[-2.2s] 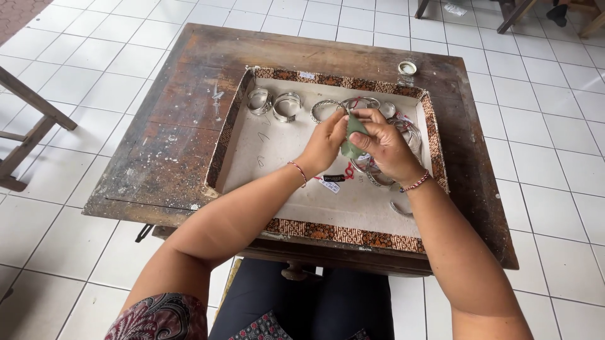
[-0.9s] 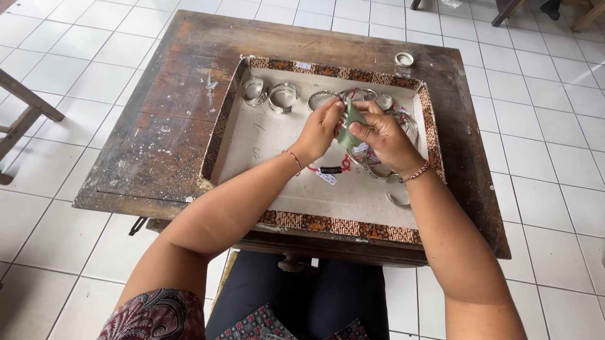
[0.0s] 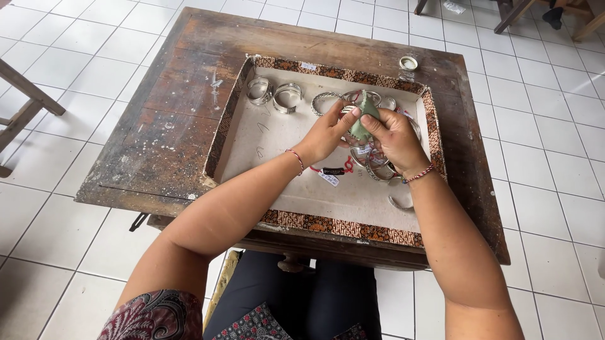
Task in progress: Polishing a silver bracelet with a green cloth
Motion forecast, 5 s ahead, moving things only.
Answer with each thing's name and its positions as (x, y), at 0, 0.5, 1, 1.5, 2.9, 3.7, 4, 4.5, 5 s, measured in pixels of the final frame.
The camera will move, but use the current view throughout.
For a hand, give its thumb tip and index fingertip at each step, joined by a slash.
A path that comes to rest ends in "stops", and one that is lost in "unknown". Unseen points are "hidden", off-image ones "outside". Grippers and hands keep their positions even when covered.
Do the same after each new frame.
green polishing cloth: (364, 117) (355, 119) (353, 121) (352, 120) (358, 117) stops
left hand: (359, 109)/(359, 106) (347, 97)/(352, 98) (348, 93)/(349, 98) (348, 101)/(347, 106) (353, 97)/(352, 100) (350, 99)/(355, 106) (354, 100)/(358, 104) (356, 102)/(354, 98) (351, 98)/(352, 98)
right hand: (361, 118)/(358, 125) (352, 126)/(351, 124) (350, 128)/(349, 128) (346, 125)/(346, 134) (356, 119)/(356, 128) (360, 115)/(360, 128) (356, 116)/(354, 127) (359, 117)/(358, 124) (357, 118)/(361, 126)

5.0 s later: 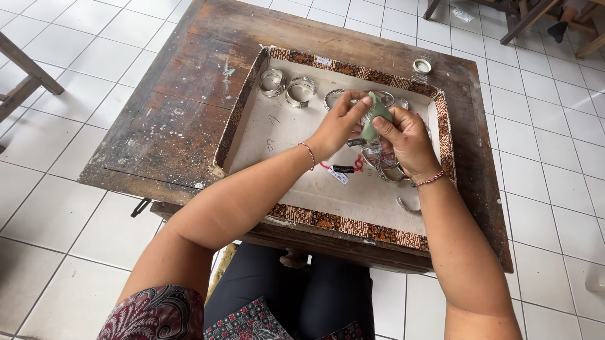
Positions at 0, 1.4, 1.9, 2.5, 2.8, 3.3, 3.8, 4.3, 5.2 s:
green polishing cloth: (374, 118) (373, 115) (368, 119) (365, 126) (362, 127) (365, 126) (370, 124) stops
left hand: (369, 98)/(368, 98) (361, 89)/(364, 93) (357, 84)/(365, 92) (368, 94)/(371, 94) (353, 84)/(362, 92) (361, 89)/(363, 95) (370, 97)/(367, 97) stops
right hand: (374, 118)/(377, 127) (378, 115)/(377, 117) (396, 110)/(370, 114) (368, 127)/(366, 129) (365, 126)/(366, 134) (366, 126)/(368, 131) (375, 120)/(376, 128) stops

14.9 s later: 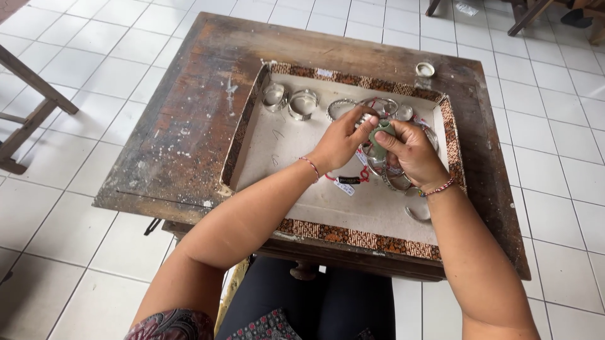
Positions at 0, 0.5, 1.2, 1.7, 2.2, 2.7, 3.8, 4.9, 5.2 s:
left hand: (376, 117)/(378, 112) (372, 112)/(376, 110) (379, 114)/(381, 107) (369, 112)/(374, 112) (363, 101)/(373, 106) (358, 100)/(380, 113) (384, 121)/(384, 110) (376, 117)/(384, 118) (372, 113)/(383, 114)
right hand: (375, 132)/(378, 140) (373, 136)/(379, 138) (375, 131)/(380, 140) (374, 134)/(379, 140) (374, 132)/(378, 137) (368, 145)/(371, 141) (378, 131)/(382, 143) (381, 130)/(388, 145) (369, 144)/(374, 138)

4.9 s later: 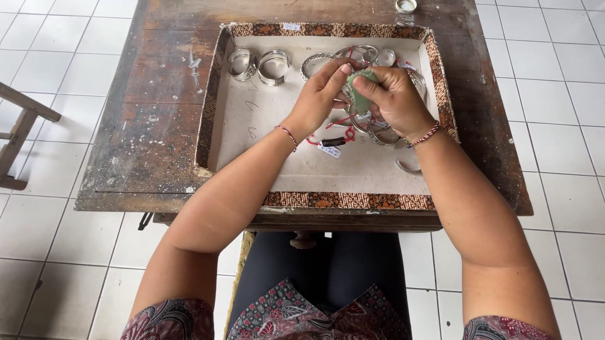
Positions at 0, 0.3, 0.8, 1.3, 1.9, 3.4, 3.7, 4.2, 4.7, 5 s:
left hand: (348, 67)/(359, 67) (343, 64)/(356, 63) (335, 60)/(345, 46) (338, 59)/(352, 65) (349, 69)/(362, 62) (328, 59)/(347, 65) (348, 60)/(348, 55) (340, 63)/(338, 60) (339, 56)/(342, 60) (347, 70)/(350, 77)
right hand: (354, 80)/(365, 97) (345, 99)/(350, 91) (347, 95)/(353, 95) (350, 92)/(356, 93) (350, 92)/(345, 77) (353, 88)/(352, 93) (354, 84)/(352, 88) (348, 89)/(348, 92) (348, 90)/(346, 91) (349, 92)/(351, 98)

